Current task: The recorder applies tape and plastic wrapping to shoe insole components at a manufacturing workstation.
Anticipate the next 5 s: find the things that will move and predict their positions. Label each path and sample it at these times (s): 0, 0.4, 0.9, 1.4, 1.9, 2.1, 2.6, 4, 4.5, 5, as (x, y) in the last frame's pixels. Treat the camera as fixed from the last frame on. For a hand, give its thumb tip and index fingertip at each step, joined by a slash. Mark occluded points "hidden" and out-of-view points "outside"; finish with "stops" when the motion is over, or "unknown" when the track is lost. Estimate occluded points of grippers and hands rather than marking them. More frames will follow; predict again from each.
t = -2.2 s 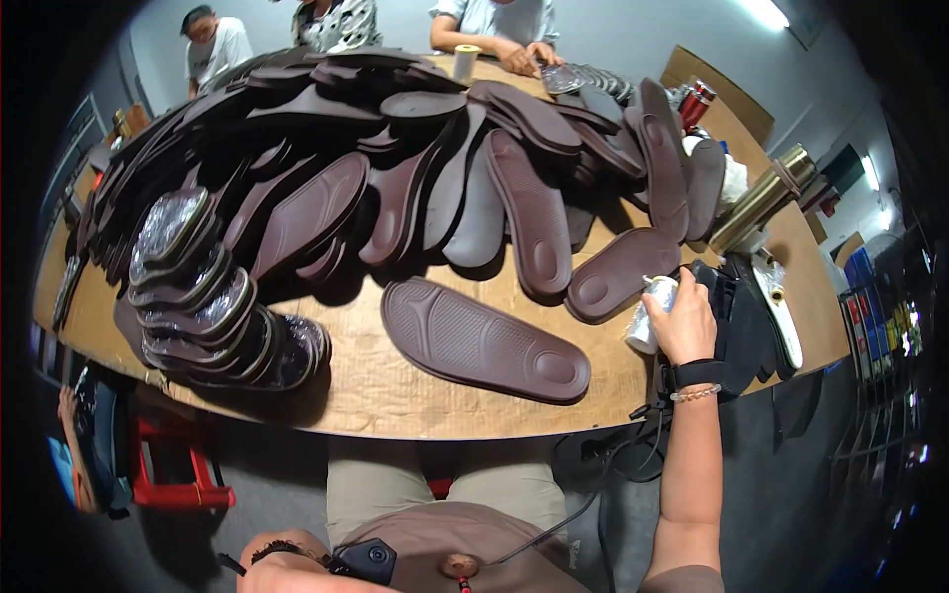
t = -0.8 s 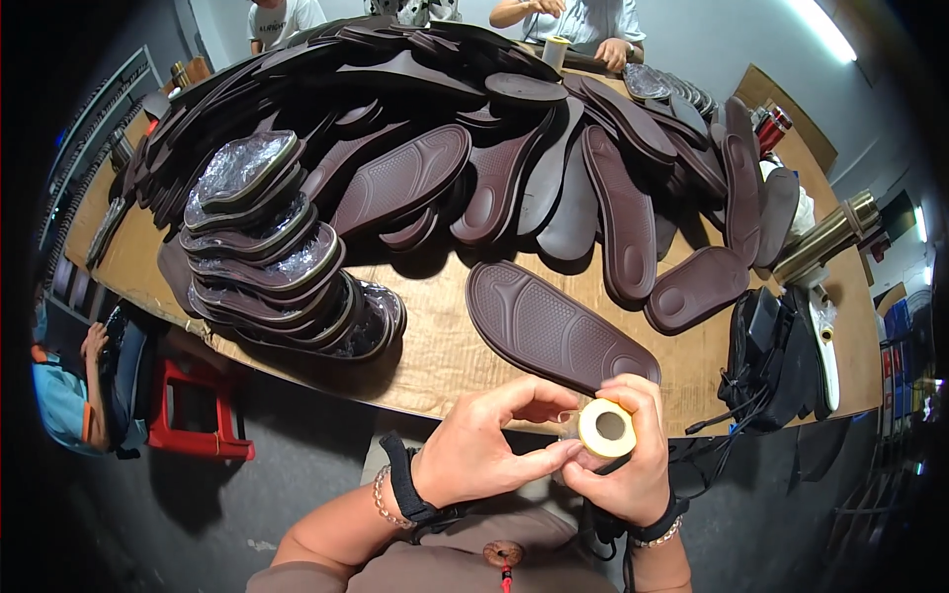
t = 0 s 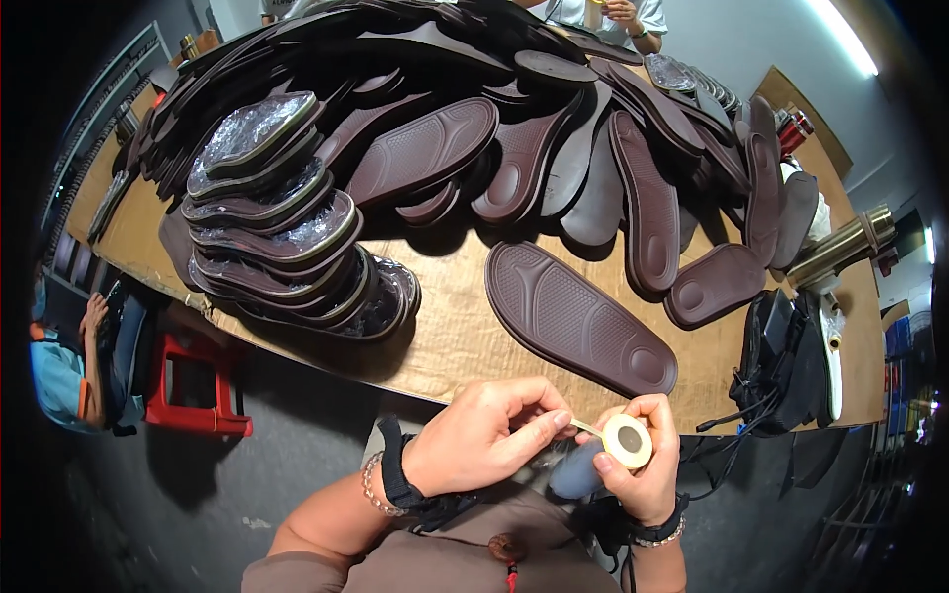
roll of masking film with yellow tape edge: (603, 458) (606, 464) (626, 456) (620, 471) (609, 465) (613, 468) (637, 454) (643, 454) (641, 460) (639, 462)
brown shoe sole: (578, 322) (578, 322) (576, 326) (528, 366) (526, 374) (528, 375) (531, 374) (535, 376) (534, 383) (531, 385)
left hand: (560, 420)/(559, 425) (570, 408)/(574, 386) (583, 352)/(597, 292) (553, 397)/(573, 365) (563, 431)/(575, 396) (568, 416)/(563, 402) (568, 410)/(562, 410) (587, 412)/(578, 411) (585, 418)/(576, 417) (582, 418)/(574, 419)
right hand: (588, 452)/(621, 417) (595, 448)/(603, 422) (626, 432)/(635, 406) (605, 464)/(620, 425) (586, 458)/(608, 418) (588, 464)/(612, 419) (605, 460)/(649, 408) (611, 464)/(631, 421) stops

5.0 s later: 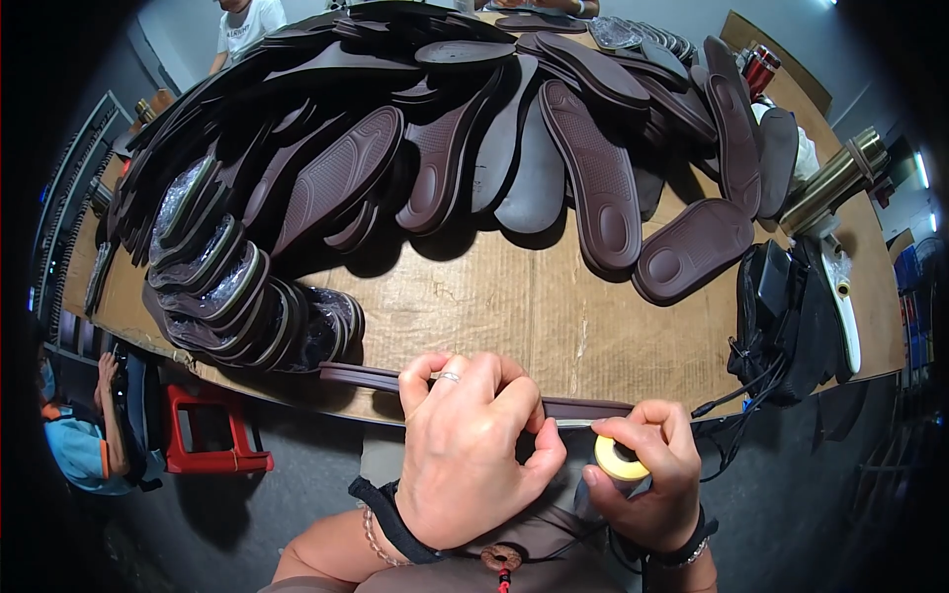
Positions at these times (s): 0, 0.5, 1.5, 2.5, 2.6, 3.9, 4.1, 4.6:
roll of masking film with yellow tape edge: (611, 470) (611, 472) (607, 469) (606, 469) (607, 469) (642, 462) (641, 460) (664, 448)
brown shoe sole: (479, 397) (478, 398) (477, 395) (478, 396) (479, 398) (484, 401) (486, 401) (512, 389)
left hand: (538, 428)/(523, 433) (539, 429)/(525, 434) (542, 425)/(527, 430) (511, 419)/(531, 401) (511, 422)/(533, 401) (499, 447)/(553, 434) (499, 447)/(554, 433) (512, 438)/(561, 426)
right hand: (580, 473)/(601, 427) (583, 473)/(601, 427) (580, 468)/(600, 424) (579, 470)/(599, 423) (579, 469)/(599, 423) (628, 437)/(665, 414) (629, 433)/(665, 414) (656, 421)/(683, 360)

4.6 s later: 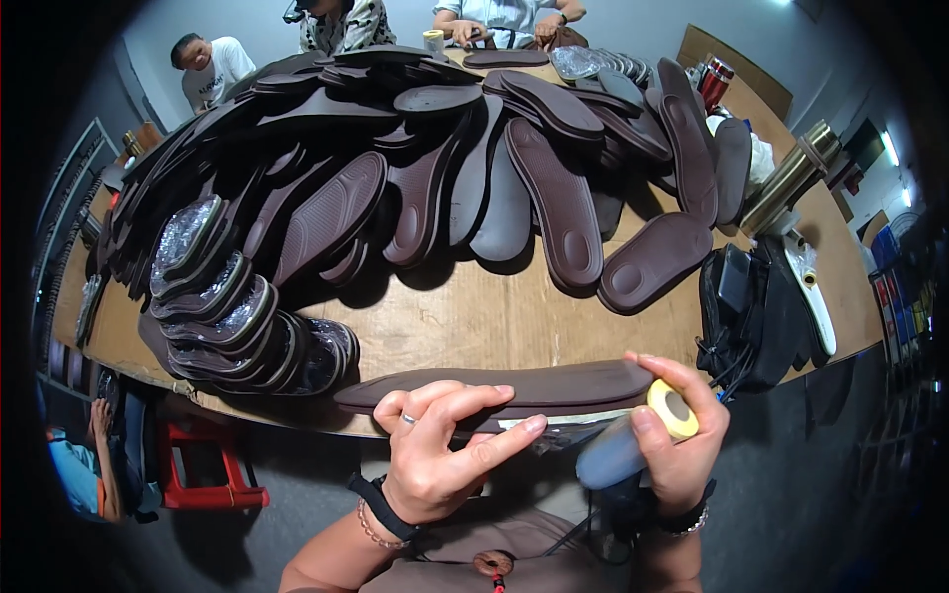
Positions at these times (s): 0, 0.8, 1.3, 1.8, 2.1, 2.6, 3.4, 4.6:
roll of masking film with yellow tape edge: (638, 436) (612, 456) (608, 470) (627, 430) (627, 439) (591, 478) (607, 435) (625, 400)
brown shoe sole: (495, 394) (462, 406) (457, 415) (459, 407) (464, 411) (437, 412) (423, 426) (455, 382)
left hand: (499, 438)/(540, 421) (535, 436)/(536, 322) (540, 455)/(561, 358) (541, 460)/(560, 347) (545, 490)/(579, 354) (524, 517)/(537, 389) (500, 540)/(524, 406) (572, 461)/(595, 391)
right hand: (627, 412)/(645, 357) (558, 439)/(600, 369) (552, 491)/(618, 390) (578, 425)/(633, 372) (577, 441)/(642, 356) (521, 504)/(591, 377) (532, 453)/(613, 348) (676, 460)/(716, 367)

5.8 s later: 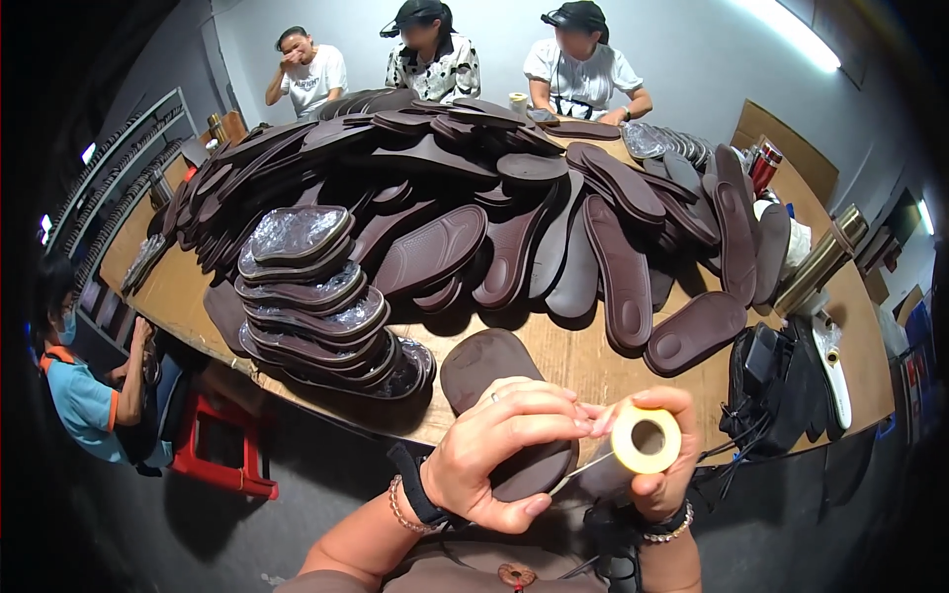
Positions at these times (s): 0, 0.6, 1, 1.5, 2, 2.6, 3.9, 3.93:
roll of masking film with yellow tape edge: (630, 452) (616, 424) (594, 422) (561, 435) (600, 439) (554, 463) (568, 452) (567, 453)
brown shoe sole: (507, 408) (494, 422) (490, 421) (487, 441) (528, 429) (534, 410) stops
left hand: (551, 501)/(576, 423) (528, 523)/(542, 437) (529, 532)/(536, 438) (484, 559)/(496, 485) (517, 532)/(541, 424) (505, 485)/(525, 411) (511, 493)/(529, 415) (511, 492)/(528, 415)
right hand: (624, 507)/(625, 395) (561, 444)/(610, 373) (547, 443)/(585, 371) (528, 476)/(518, 382) (556, 468)/(570, 395) (527, 494)/(532, 419) (538, 462)/(571, 409) (537, 463)/(570, 409)

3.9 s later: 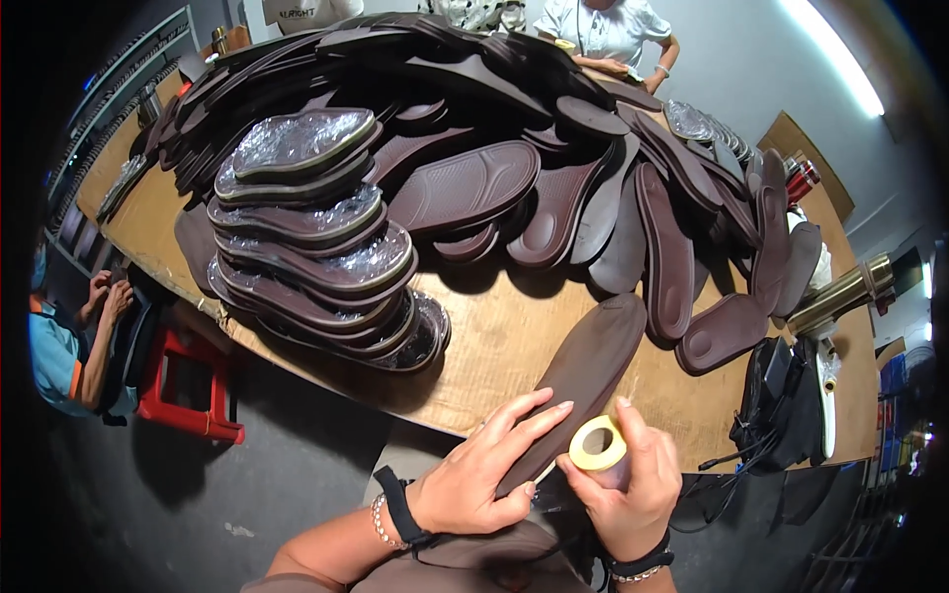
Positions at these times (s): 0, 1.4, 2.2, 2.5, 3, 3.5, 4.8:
roll of masking film with yellow tape edge: (603, 454) (630, 428) (655, 400) (650, 403) (644, 397) (638, 406) (657, 369)
left hand: (535, 494)/(563, 404) (541, 478)/(565, 388) (568, 448)/(571, 362) (565, 450)/(570, 364) (562, 443)/(567, 363) (584, 414)/(574, 333) (596, 398)/(588, 318)
right hand: (564, 459)/(618, 406) (589, 429)/(651, 382) (613, 406)/(670, 355) (611, 407)/(667, 361) (607, 399)/(665, 352) (609, 421)/(650, 360) (619, 377)/(676, 320)

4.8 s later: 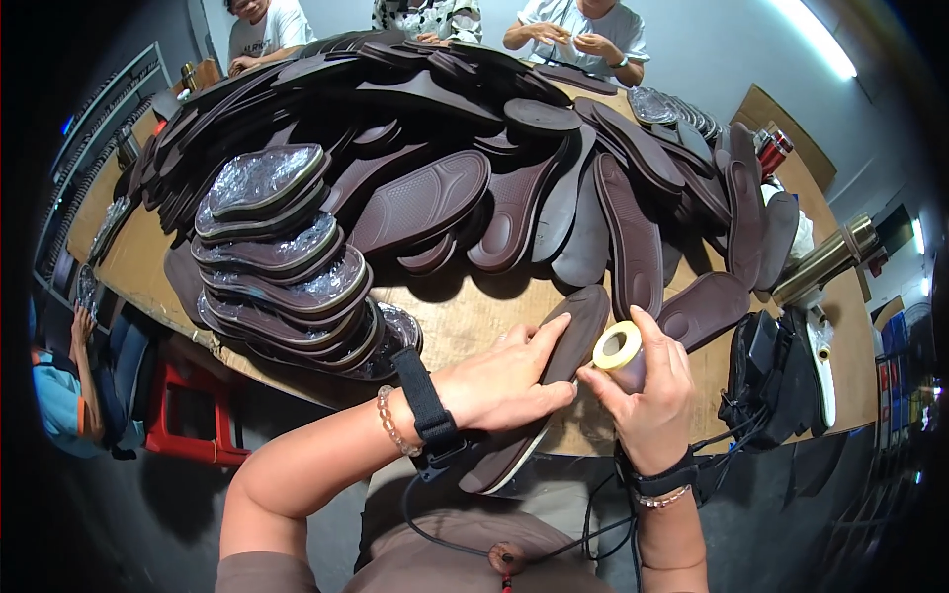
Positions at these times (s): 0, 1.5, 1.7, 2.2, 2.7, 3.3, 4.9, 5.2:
roll of masking film with yellow tape edge: (624, 359) (627, 329) (629, 326) (641, 351) (647, 331) (645, 328) (638, 355) (646, 368)
brown shoe sole: (543, 391) (535, 392) (536, 391) (529, 405) (534, 409) (534, 410) (528, 440) (535, 444)
left hand: (567, 392)/(555, 314) (577, 353)/(567, 299) (592, 337)/(569, 277) (577, 369)/(593, 301) (586, 373)/(596, 300) (588, 373)/(595, 298) (593, 399)/(600, 342) (594, 398)/(619, 349)
right hand: (589, 370)/(638, 308) (594, 341)/(644, 285) (603, 333)/(643, 276) (610, 360)/(638, 305) (614, 338)/(658, 295) (612, 334)/(657, 292) (598, 366)/(637, 322) (615, 373)/(652, 329)

